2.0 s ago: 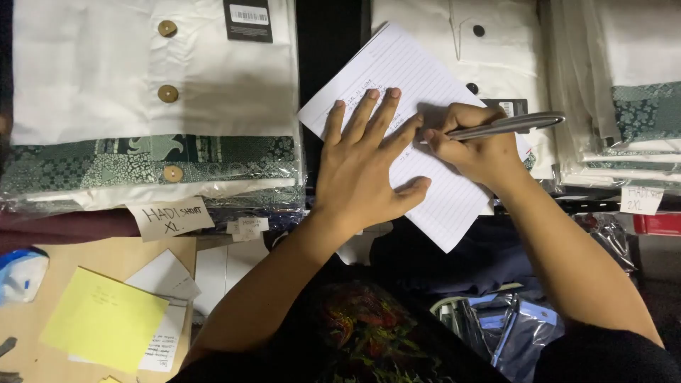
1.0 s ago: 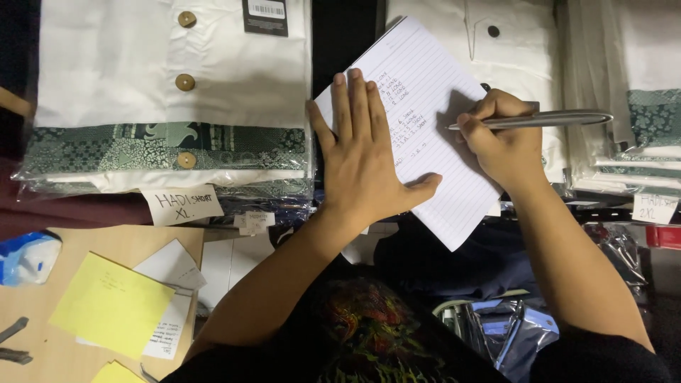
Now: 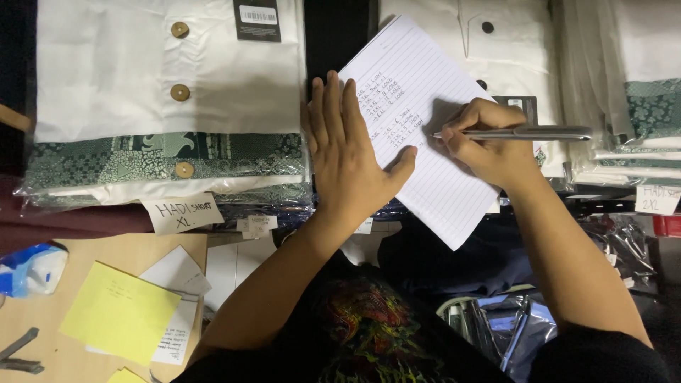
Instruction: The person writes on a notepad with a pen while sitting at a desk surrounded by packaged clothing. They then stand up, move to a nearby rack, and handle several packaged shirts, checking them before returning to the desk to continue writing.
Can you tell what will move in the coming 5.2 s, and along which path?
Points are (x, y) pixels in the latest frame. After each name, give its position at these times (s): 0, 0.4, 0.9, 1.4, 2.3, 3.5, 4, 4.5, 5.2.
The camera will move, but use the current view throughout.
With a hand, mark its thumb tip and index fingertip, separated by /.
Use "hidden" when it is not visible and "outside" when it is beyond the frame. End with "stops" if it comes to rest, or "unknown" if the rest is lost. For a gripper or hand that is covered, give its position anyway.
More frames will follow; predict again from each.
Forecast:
silver pen: (516, 133) (519, 130) (518, 131) (519, 131) (521, 130) (520, 127) (520, 128) (525, 127) (534, 120)
left hand: (411, 144)/(352, 85) (409, 144)/(360, 100) (410, 143)/(359, 104) (412, 150)/(391, 103) (415, 150)/(391, 95) (445, 199)/(408, 103) (446, 193)/(416, 103) (437, 170)/(415, 104) (313, 196)/(282, 150)
right hand: (444, 132)/(466, 142) (446, 125)/(461, 136) (447, 126)/(459, 136) (445, 126)/(460, 138) (444, 127)/(459, 137) (448, 124)/(461, 135) (446, 124)/(463, 139) (450, 122)/(464, 136) (457, 115)/(471, 128)

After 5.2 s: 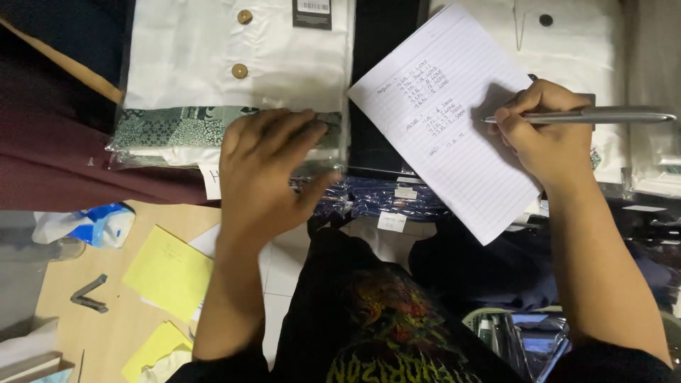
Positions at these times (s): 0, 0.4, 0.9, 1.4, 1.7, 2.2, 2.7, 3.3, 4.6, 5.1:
silver pen: (583, 116) (583, 117) (583, 111) (584, 109) (571, 115) (554, 111) (549, 121) (552, 122) (569, 115) (571, 117)
packaged white shirt with wooden buttons and green band: (236, 72) (237, 75) (240, 60) (241, 55) (240, 71) stops
left hand: (344, 172)/(320, 127) (275, 109)/(294, 110) (250, 85)/(263, 69) (262, 81)/(276, 80) (446, 184)/(438, 134) (460, 195)/(469, 142) (457, 192)/(466, 142) (457, 196)/(465, 141) (455, 196)/(463, 143) (458, 202)/(464, 141)
right hand: (499, 108)/(513, 122) (505, 109)/(516, 122) (502, 105)/(518, 119) (506, 105)/(520, 117) (492, 113)/(506, 125) (476, 121)/(501, 136) (476, 125)/(500, 136) (477, 124)/(501, 138) (490, 110)/(510, 127) (491, 112)/(510, 131)

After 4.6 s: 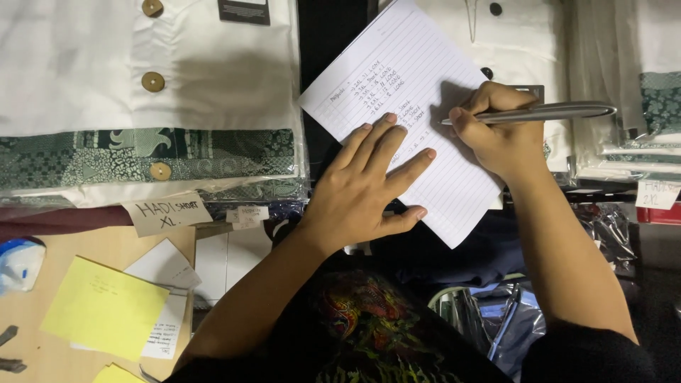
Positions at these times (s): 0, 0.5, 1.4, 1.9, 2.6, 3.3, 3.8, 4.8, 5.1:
silver pen: (532, 114) (533, 117) (527, 120) (517, 123) (519, 119) (520, 120) (521, 118) (528, 115) (522, 116)
right hand: (452, 109)/(474, 127) (454, 111)/(475, 131) (449, 117)/(468, 133) (443, 120)/(465, 136) (444, 117)/(469, 134) stops

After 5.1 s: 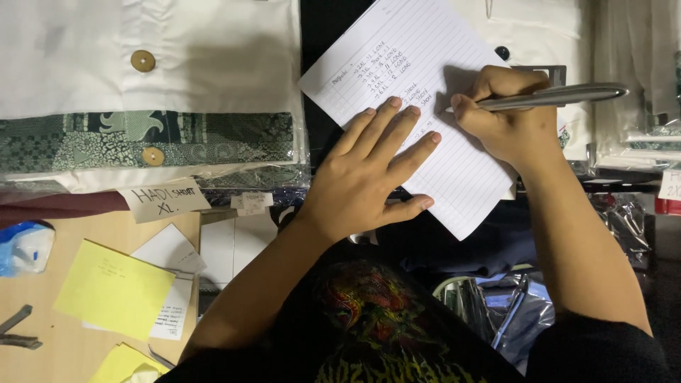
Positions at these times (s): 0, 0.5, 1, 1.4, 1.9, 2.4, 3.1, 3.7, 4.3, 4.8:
silver pen: (538, 99) (549, 96) (541, 99) (542, 97) (548, 92) (552, 93) (587, 82) (481, 244) (434, 292) (452, 280)
white lined notepad: (429, 109) (430, 109) (430, 110) (430, 111) (430, 109) (430, 110) (432, 111) (446, 114) (453, 154) (453, 155)
left hand: (439, 200)/(438, 135) (438, 200)/(439, 135) (439, 200)/(438, 135) (438, 200)/(438, 135) (439, 200)/(439, 134) (438, 201)/(439, 135) (438, 203)/(439, 135) (413, 185)/(430, 121) (391, 163)/(438, 127) (391, 163)/(443, 141)
right hand: (456, 97)/(485, 118) (461, 94)/(485, 114) (457, 96)/(485, 116) (460, 95)/(485, 115) (464, 90)/(489, 112) (465, 90)/(484, 111) (496, 73)/(518, 96) (413, 247)/(445, 203) (420, 258)/(422, 263) (446, 235)/(448, 250)

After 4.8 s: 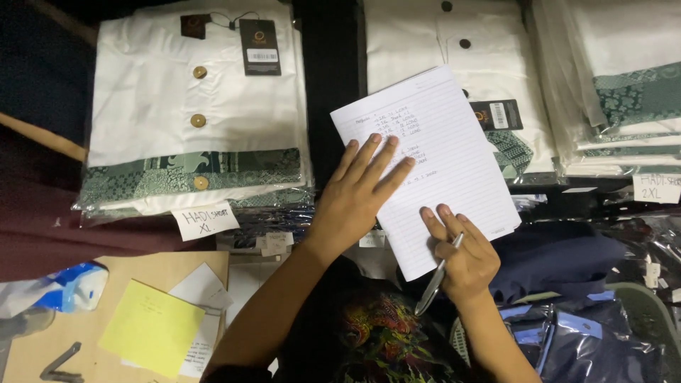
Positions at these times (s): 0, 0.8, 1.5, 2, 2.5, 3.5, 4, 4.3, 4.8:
silver pen: (438, 276) (367, 370) (446, 233) (481, 169) (509, 118) hidden hidden hidden hidden
white lined notepad: (425, 170) (356, 263) (295, 314) (289, 323) (299, 304) (276, 308) (236, 331) (202, 351) (226, 337)
packaged white shirt with black buttons and green collar: (454, 55) (454, 55) (454, 55) (454, 55) (409, 148) (439, 98) (357, 102) (295, 106) (159, 113)
left hand: (378, 182)/(412, 158) (314, 283)/(325, 257) (242, 333)/(260, 299) (236, 342)/(251, 316) (247, 335)/(254, 297) (227, 343)/(240, 307) (192, 368)/(205, 342) outside/(182, 355) (184, 380)/(205, 337)
right hand: (428, 237)/(433, 251) outside/(324, 336) (437, 217)/(454, 205) unknown

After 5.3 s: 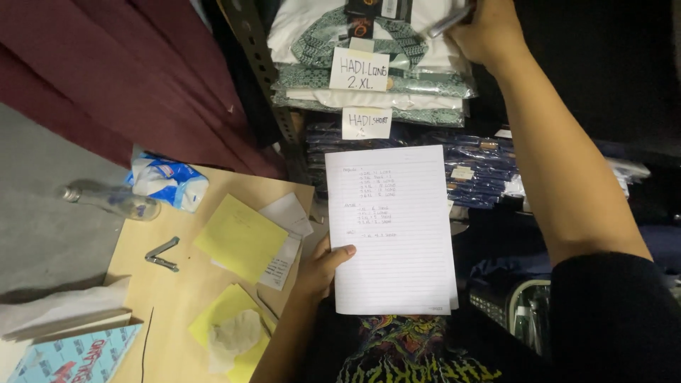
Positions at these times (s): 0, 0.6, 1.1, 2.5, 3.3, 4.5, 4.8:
silver pen: (452, 19) (513, 135) (503, 248) (666, 76) (631, 87) stops
white lined notepad: (390, 230) (403, 229) (450, 213) (582, 72) (572, 68) stops
packaged white shirt with black buttons and green collar: (367, 23) outside stops
left hand: (354, 249)/(352, 228) (362, 243)/(363, 219) (410, 225)/(415, 216) (557, 123)/(572, 103) (552, 106)/(566, 96) (550, 112)/(564, 102) (550, 112)/(564, 102)
right hand: (452, 33)/(455, 17) (499, 98)/(525, 101) (490, 223)/(523, 227) (635, 64)/(597, 82) (567, 96)/(574, 100) stops

